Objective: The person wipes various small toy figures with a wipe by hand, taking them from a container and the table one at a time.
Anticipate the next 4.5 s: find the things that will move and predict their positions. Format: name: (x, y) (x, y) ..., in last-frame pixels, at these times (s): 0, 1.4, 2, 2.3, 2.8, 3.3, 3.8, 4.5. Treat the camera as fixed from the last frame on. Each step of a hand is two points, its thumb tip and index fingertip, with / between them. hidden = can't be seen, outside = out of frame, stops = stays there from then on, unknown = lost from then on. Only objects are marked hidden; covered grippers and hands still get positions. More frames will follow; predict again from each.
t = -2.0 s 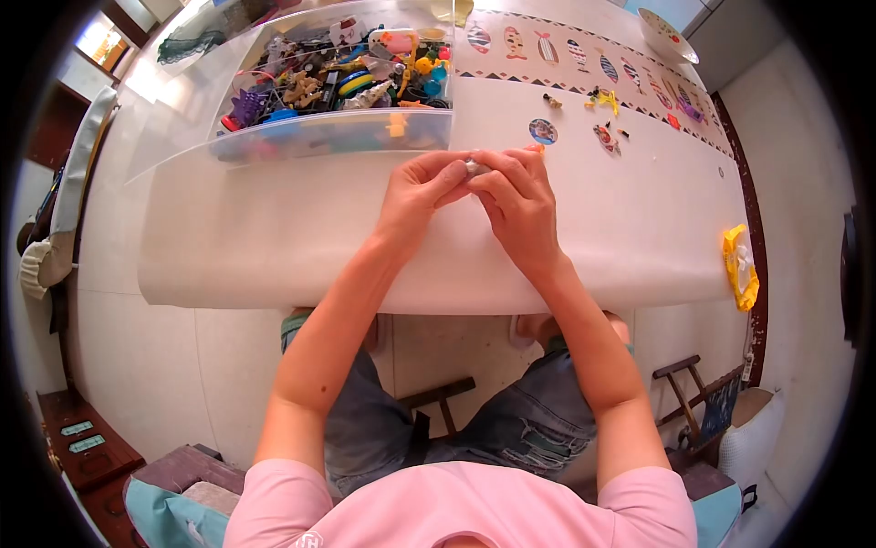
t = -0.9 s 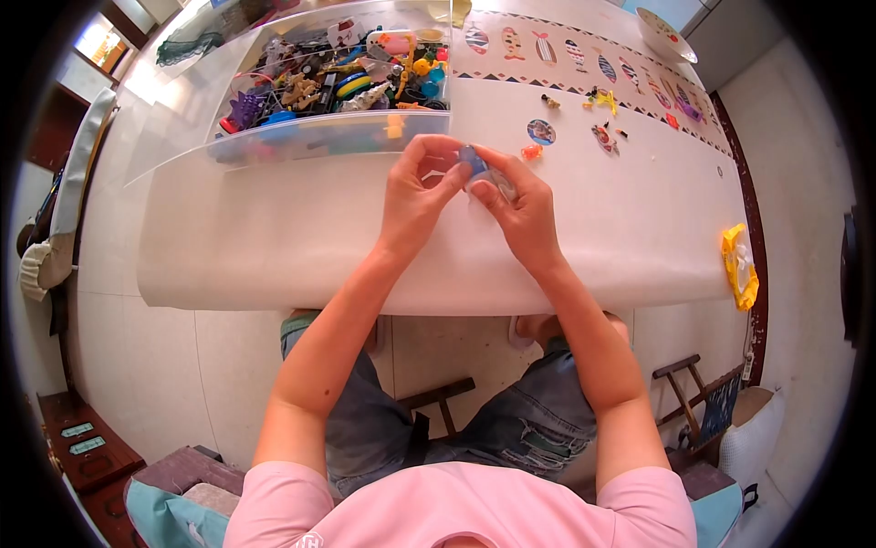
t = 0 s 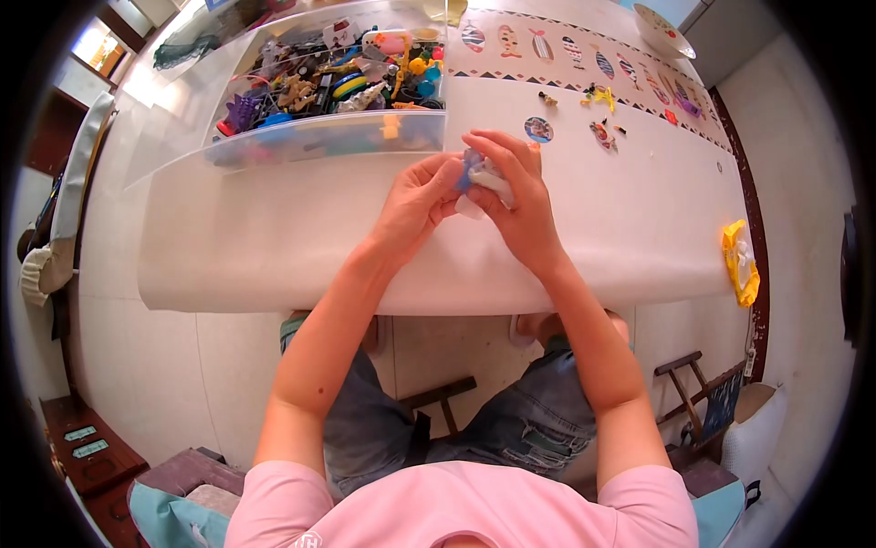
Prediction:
white wet wipe: (487, 185) (489, 193) (570, 193) (581, 221) (589, 229) (582, 217) (534, 246) (490, 184)
small blue toy figure: (468, 170) (472, 175) (368, 41) hidden hidden hidden hidden hidden
small orange toy figure: (535, 145) (535, 145) (535, 145) (535, 145) (535, 145) (539, 144) (495, 174) hidden
left hand: (452, 156)/(477, 166) (456, 155)/(471, 168) (345, 25)/(361, 40) (407, 5)/(386, 10) (480, 19)/(472, 16) (539, 155)/(533, 141) (483, 175)/(501, 173) (469, 185)/(488, 184)
right hand: (476, 182)/(474, 158) (478, 180)/(495, 174) (558, 185)/(546, 211) (572, 211)/(568, 234) (581, 223)/(583, 240) (580, 209)/(580, 222) (559, 161)/(527, 166) (494, 198)/(499, 178)

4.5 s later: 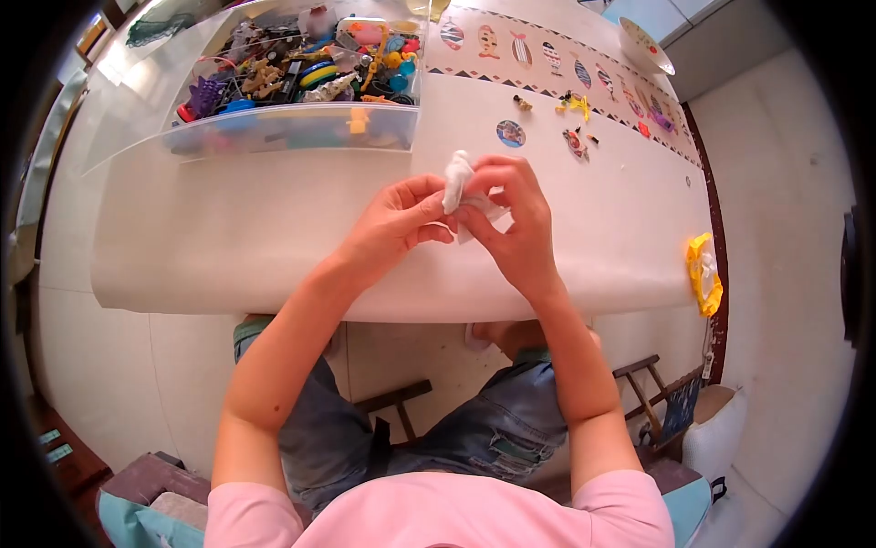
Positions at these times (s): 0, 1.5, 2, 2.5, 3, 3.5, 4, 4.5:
white wet wipe: (463, 189) (472, 182) (481, 179) (472, 186) (456, 187) (464, 184) (461, 188) (470, 196)
small orange toy figure: hidden (454, 190) (465, 197) (444, 175) (444, 181) (445, 187) stops
left hand: (440, 189)/(459, 188) (444, 195)/(443, 184) (440, 187)/(439, 184) (439, 186)/(441, 181) (438, 191)/(440, 188) (441, 193)/(438, 180) stops
right hand: (466, 204)/(473, 184) (461, 187)/(458, 172) (467, 184)/(464, 174) (454, 188)/(459, 177) (447, 190)/(444, 177) (460, 182)/(463, 178) (469, 175)/(464, 170) (454, 192)/(461, 180)

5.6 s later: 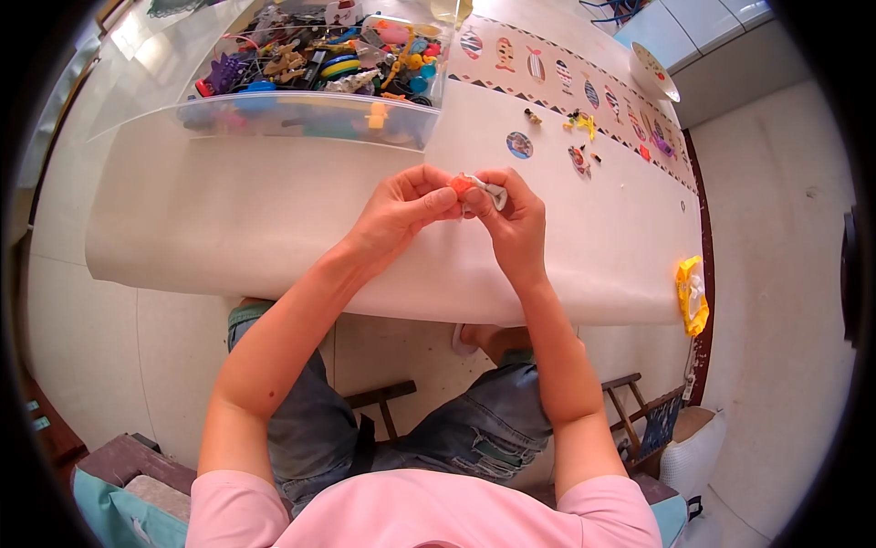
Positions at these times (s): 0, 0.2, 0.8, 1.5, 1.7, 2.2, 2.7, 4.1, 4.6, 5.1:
white wet wipe: (489, 193) (495, 207) (448, 164) (490, 195) (484, 200) (497, 218) (504, 210) (487, 208) (479, 209) (489, 206)
small orange toy figure: (461, 186) (460, 184) (454, 185) (460, 191) (460, 197) (465, 209) (469, 208) (466, 203) (465, 195) (464, 195)
right hand: (464, 192)/(469, 183) (465, 192)/(473, 182) (462, 197)/(459, 169) (466, 195)/(480, 180) (464, 200)/(476, 186) (465, 214)/(482, 203) (493, 207)/(490, 196) (480, 202)/(488, 184) (477, 195)/(482, 187) (482, 201)/(486, 185)

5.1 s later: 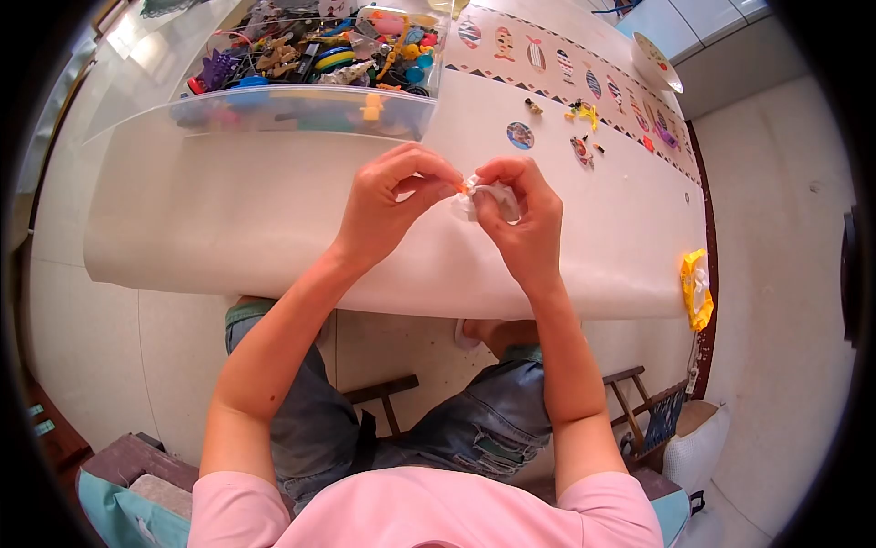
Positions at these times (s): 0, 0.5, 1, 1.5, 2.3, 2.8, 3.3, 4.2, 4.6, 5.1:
white wet wipe: (489, 199) (489, 201) (499, 197) (499, 199) (477, 172) (496, 203) (472, 213) (551, 294) (568, 298) (606, 197)
small orange toy figure: (463, 188) (457, 174) (462, 183) (467, 196) (457, 189) (461, 196) (453, 192) (415, 21) hidden hidden
tiny brown and black figurine: (534, 105) (534, 105) (534, 105) (534, 105) (534, 105) (534, 105) (534, 105) (534, 105) (534, 105) (512, 132)
left hand: (449, 191)/(456, 180) (439, 173)/(445, 165) (449, 179)/(461, 174) (453, 190)/(466, 181) (451, 188)/(456, 187) (449, 182)/(460, 181) (441, 181)/(457, 198) (417, 12)/(409, 7) (518, 67)/(530, 62) (538, 170)/(544, 158)
right hand: (481, 193)/(485, 176) (480, 193)/(492, 172) (483, 188)/(498, 164) (484, 194)/(493, 164) (464, 205)/(463, 192) (471, 185)/(474, 170) (451, 197)/(454, 176) (560, 248)/(560, 236) (585, 236)/(590, 222) (612, 202)/(623, 189)

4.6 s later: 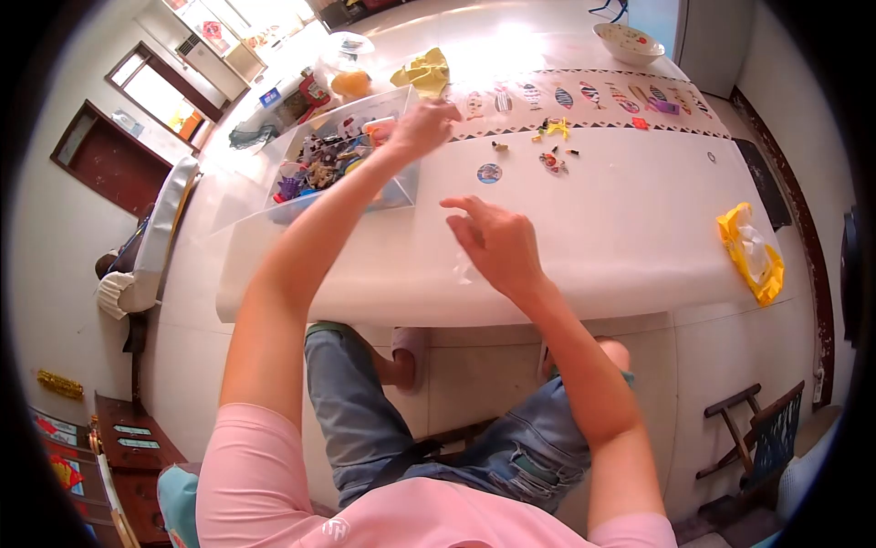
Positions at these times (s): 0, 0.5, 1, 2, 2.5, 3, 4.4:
white wet wipe: (467, 271) (479, 185) (408, 204) (407, 207) (406, 204) (415, 209) (414, 226)
tiny brown and black figurine: (500, 147) (464, 175) (415, 217) (405, 222) (402, 209) (414, 209) (414, 212)
left hand: (446, 126)/(457, 117) (474, 193)/(479, 182) (403, 222)/(407, 214) (392, 219)/(400, 214) (390, 216)/(397, 208) (402, 219)/(406, 213) (407, 219)/(408, 213)
right hand: (459, 220)/(457, 208) (491, 187)/(489, 172) (422, 206)/(427, 194) (406, 220)/(406, 212) (400, 215)/(406, 210) (410, 216)/(413, 209) (410, 210)/(418, 212)

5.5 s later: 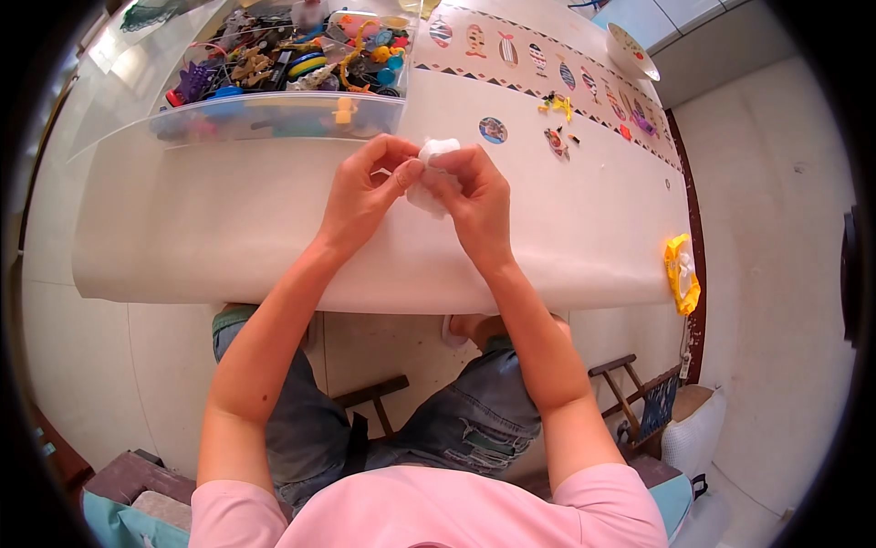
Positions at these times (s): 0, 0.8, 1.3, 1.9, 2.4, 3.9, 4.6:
white wet wipe: (435, 171) (435, 153) (437, 161) (435, 170) (443, 191) (615, 190) (434, 170)
round blue picture disc: (493, 130) (493, 130) (493, 130) (493, 130) (493, 130) (466, 179) hidden
left hand: (421, 165)/(418, 157) (420, 169)/(422, 160) (427, 175)/(423, 167) (426, 174)/(429, 163) (415, 182)/(420, 164) (489, 183)/(483, 152) (425, 174)/(429, 181)
right hand: (433, 169)/(436, 166) (450, 169)/(448, 151) (440, 168)/(445, 166) (433, 173)/(439, 167) (454, 172)/(455, 172) (629, 189)/(626, 177) (456, 196)/(448, 176)

